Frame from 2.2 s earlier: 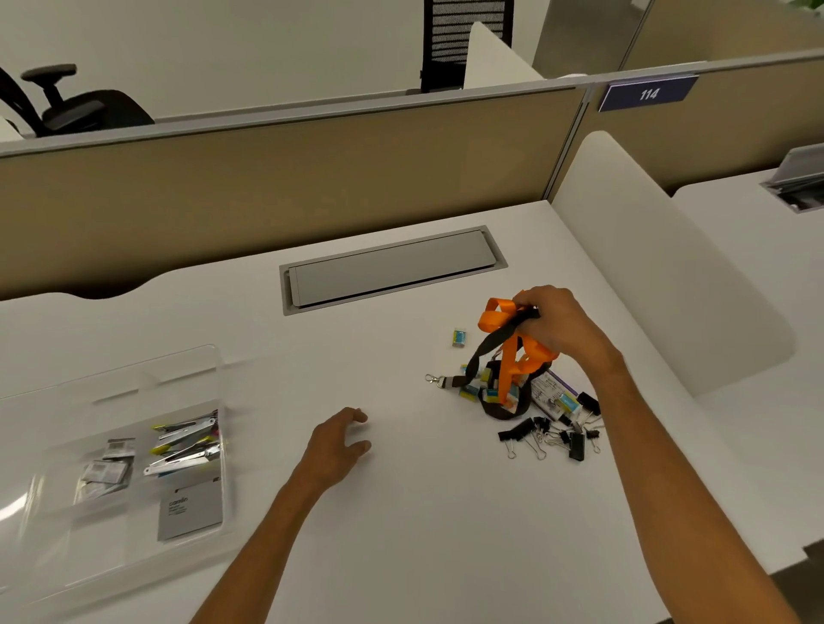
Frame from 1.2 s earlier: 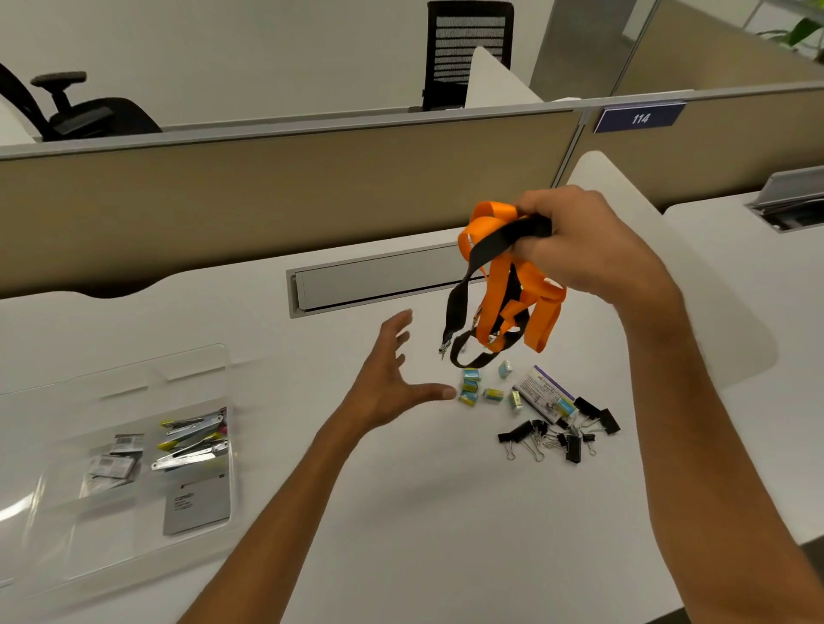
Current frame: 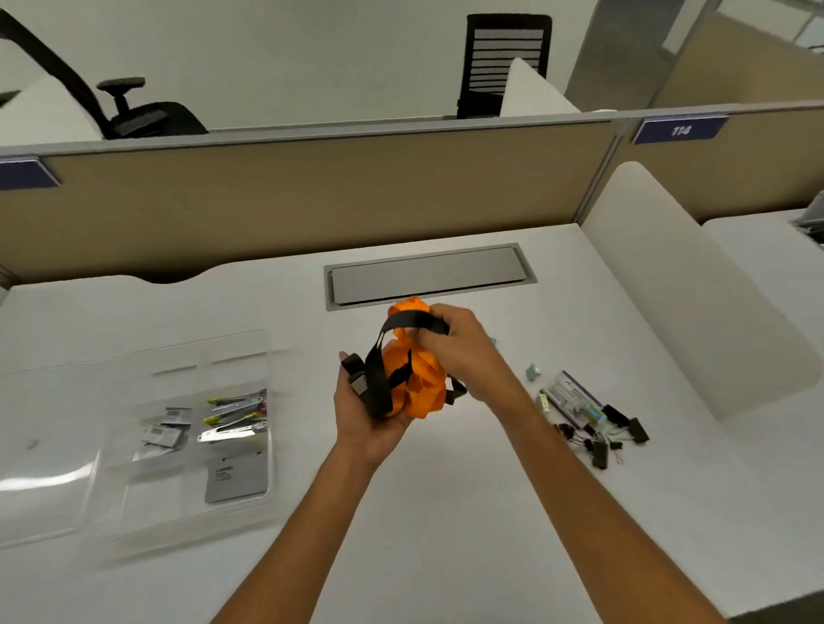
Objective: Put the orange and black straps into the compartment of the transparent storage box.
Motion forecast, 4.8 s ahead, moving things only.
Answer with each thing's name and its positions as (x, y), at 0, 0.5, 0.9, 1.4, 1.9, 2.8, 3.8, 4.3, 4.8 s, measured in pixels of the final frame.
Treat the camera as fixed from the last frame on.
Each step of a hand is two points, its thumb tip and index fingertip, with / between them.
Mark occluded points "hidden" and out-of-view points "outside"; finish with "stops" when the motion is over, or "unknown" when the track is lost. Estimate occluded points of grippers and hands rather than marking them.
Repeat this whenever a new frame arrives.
orange and black straps: (407, 367) (247, 424) (106, 464) (115, 481) (131, 489) (112, 485) (108, 492) (121, 491) (107, 500)
left hand: (358, 353)/(403, 350) (240, 400)/(263, 402) (103, 430)/(124, 427) (123, 464)/(118, 471) (136, 490)/(150, 471) (84, 560)/(115, 477) (88, 503)/(112, 470) (91, 482)/(122, 467) (77, 469)/(88, 459)
right hand: (410, 326)/(406, 323) (259, 414)/(234, 393) (118, 462)/(122, 444) (155, 470)/(155, 466) (169, 470)/(164, 463) (137, 532)/(132, 468) (125, 500)/(126, 466) (127, 484)/(132, 464) (132, 436)/(146, 451)

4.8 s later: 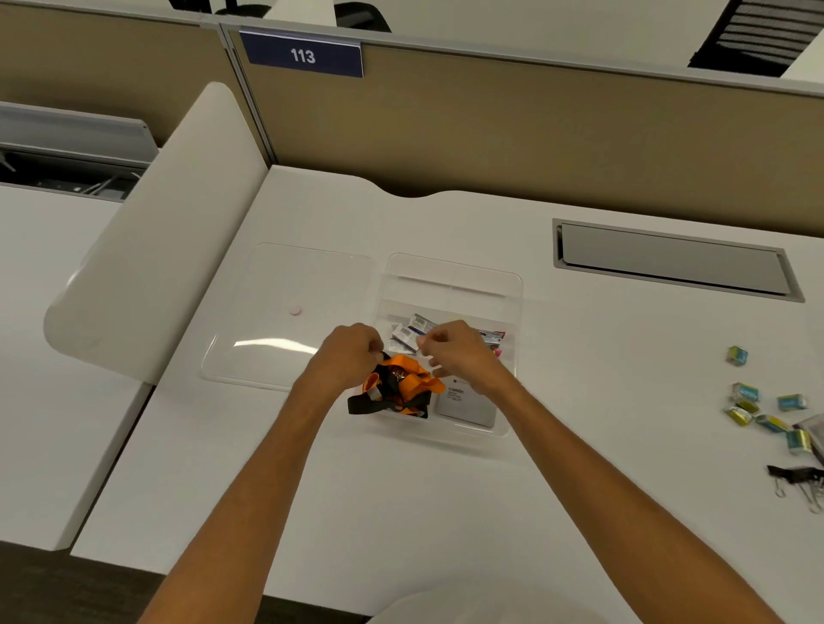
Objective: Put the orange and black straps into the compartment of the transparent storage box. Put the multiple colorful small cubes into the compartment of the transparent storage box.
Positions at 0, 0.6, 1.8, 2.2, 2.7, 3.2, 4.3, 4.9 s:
bunch of colorful small cubes: (762, 409) (762, 409) (762, 409) (762, 409) (762, 409) (762, 409) (762, 410) (771, 381)
left hand: (377, 352)/(377, 345) (369, 377)/(379, 373) (397, 389)/(398, 378) (390, 405)/(388, 392) (418, 354)/(417, 339) (564, 391)/(562, 384) (755, 429)/(764, 401) (740, 364)/(729, 361)
right hand: (420, 338)/(422, 354) (414, 340)/(402, 378) (397, 385)/(405, 379) (401, 399)/(402, 383) (447, 370)/(453, 350) (624, 398)/(625, 397) (770, 423)/(769, 410) (816, 403)/(816, 399)

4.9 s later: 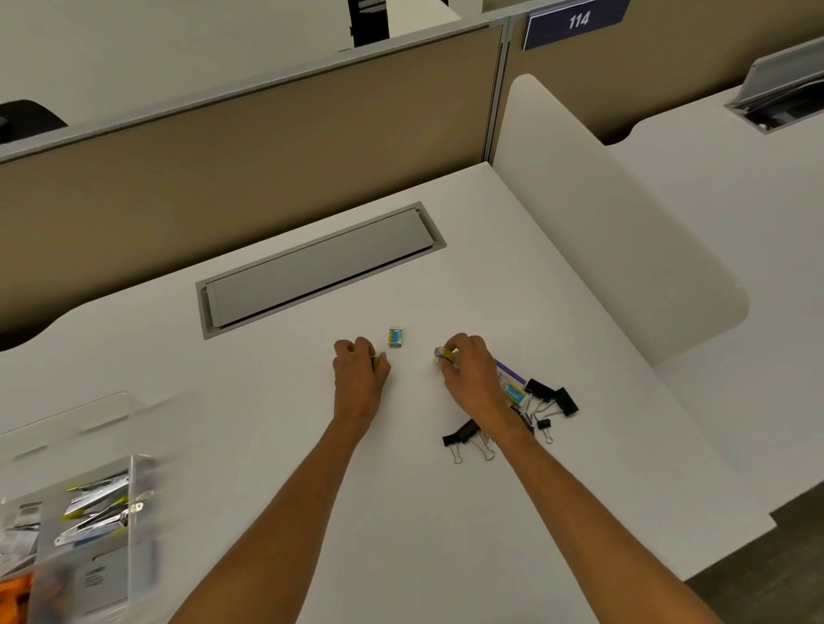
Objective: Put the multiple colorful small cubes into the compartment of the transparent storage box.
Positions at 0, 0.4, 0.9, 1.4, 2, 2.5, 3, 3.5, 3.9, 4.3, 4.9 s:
bunch of colorful small cubes: (409, 356) (404, 345) (400, 345) (380, 371) (420, 394) (393, 395) (360, 389) (186, 427) (36, 469) (17, 471) (20, 473)
left hand: (380, 354)/(372, 357) (403, 327)/(392, 317) (394, 342)/(389, 329) (346, 344)/(355, 347) (380, 375)/(368, 389) (374, 382)/(382, 383) (317, 383)/(331, 382) (107, 437)/(141, 415) outside outside outside
right hand: (445, 359)/(448, 353) (410, 361)/(414, 342) (419, 351)/(422, 345) (414, 349)/(404, 362) (426, 378)/(415, 382) (407, 374)/(401, 382) (395, 363)/(367, 364) (217, 386)/(179, 397) (24, 422)/(6, 447) outside outside/(15, 433)

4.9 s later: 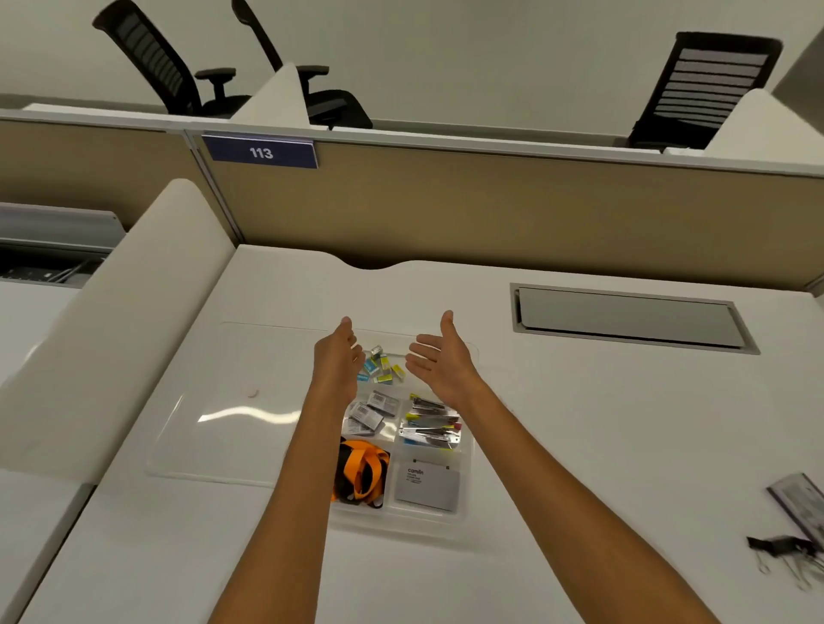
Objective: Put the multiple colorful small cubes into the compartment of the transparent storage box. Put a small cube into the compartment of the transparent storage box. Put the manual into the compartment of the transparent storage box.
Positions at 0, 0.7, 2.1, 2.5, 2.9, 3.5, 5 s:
small blue and yellow cube: outside outside (763, 499) (629, 449) (472, 398) (376, 361) hidden
left hand: (352, 323)/(352, 334) (581, 453)/(582, 454) (761, 488)/(755, 499) (617, 440)/(618, 449) (433, 391)/(438, 399) (309, 413)/(307, 399) (641, 512)/(665, 515)
right hand: (443, 314)/(416, 339) (717, 481)/(693, 486) (760, 506)/(768, 489) (619, 454)/(624, 437) (466, 410)/(472, 392) (371, 371)/(379, 352) (807, 524)/outside

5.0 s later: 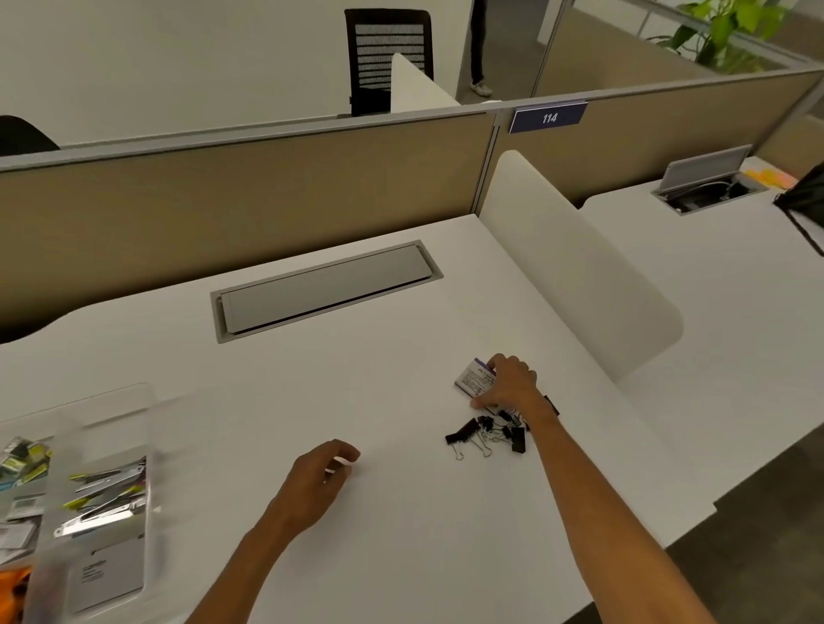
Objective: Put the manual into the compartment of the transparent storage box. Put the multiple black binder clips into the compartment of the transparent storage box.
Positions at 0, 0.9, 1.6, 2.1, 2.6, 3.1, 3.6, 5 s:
white and purple manual: (478, 380) (270, 423) (105, 560) stops
bunch of black binder clips: (496, 430) (496, 430) (496, 430) (496, 430) (496, 430) (496, 430) (487, 429) (464, 415)
left hand: (343, 469)/(357, 462) (229, 438)/(236, 433) (69, 588)/(60, 580) (54, 582)/(48, 586) (354, 430)/(354, 435) (446, 405)/(449, 424) (469, 401)/(471, 418) (457, 406)/(473, 405)
right hand: (472, 404)/(492, 369) (260, 430)/(269, 406) (323, 446)/(325, 445) (378, 437)/(378, 436) (552, 378)/(553, 391) (546, 383)/(543, 386) (514, 394)/(506, 401) (463, 401)/(465, 406)

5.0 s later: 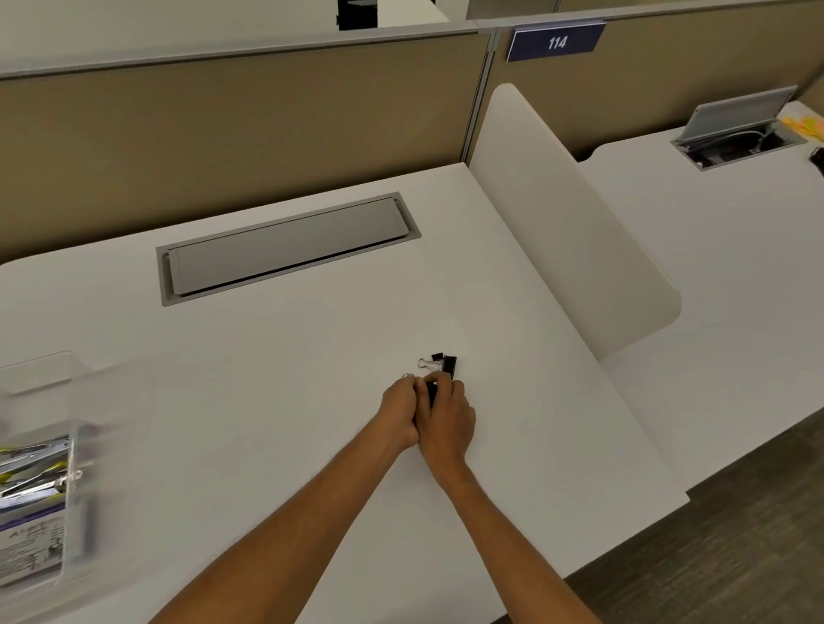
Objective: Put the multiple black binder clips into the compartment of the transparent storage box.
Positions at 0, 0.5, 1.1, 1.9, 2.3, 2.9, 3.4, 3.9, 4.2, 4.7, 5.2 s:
bunch of black binder clips: (429, 392) (391, 389) (230, 383) (12, 391) (37, 394) (32, 400) (43, 400) stops
large black binder clip: hidden hidden (402, 435) (402, 435) (402, 435) (402, 435) (402, 435) (402, 435) (402, 435) (400, 437) (336, 411)
left hand: (419, 384)/(436, 384) (383, 380)/(400, 376) (208, 377)/(228, 364) outside/(15, 380) (6, 392)/(12, 384) outside/(30, 383) outside (285, 424)/(296, 426) (384, 456)/(390, 420) (399, 433)/(400, 431) (336, 393)/(346, 394)
right hand: (425, 380)/(429, 384) (384, 369)/(393, 379) (206, 361)/(213, 365) (5, 362)/outside (16, 382)/(24, 385) (27, 325)/(31, 390) (56, 327)/(70, 352) (416, 411)/(416, 414) (414, 481)/(431, 450) (413, 463)/(431, 457) (423, 411)/(427, 415)

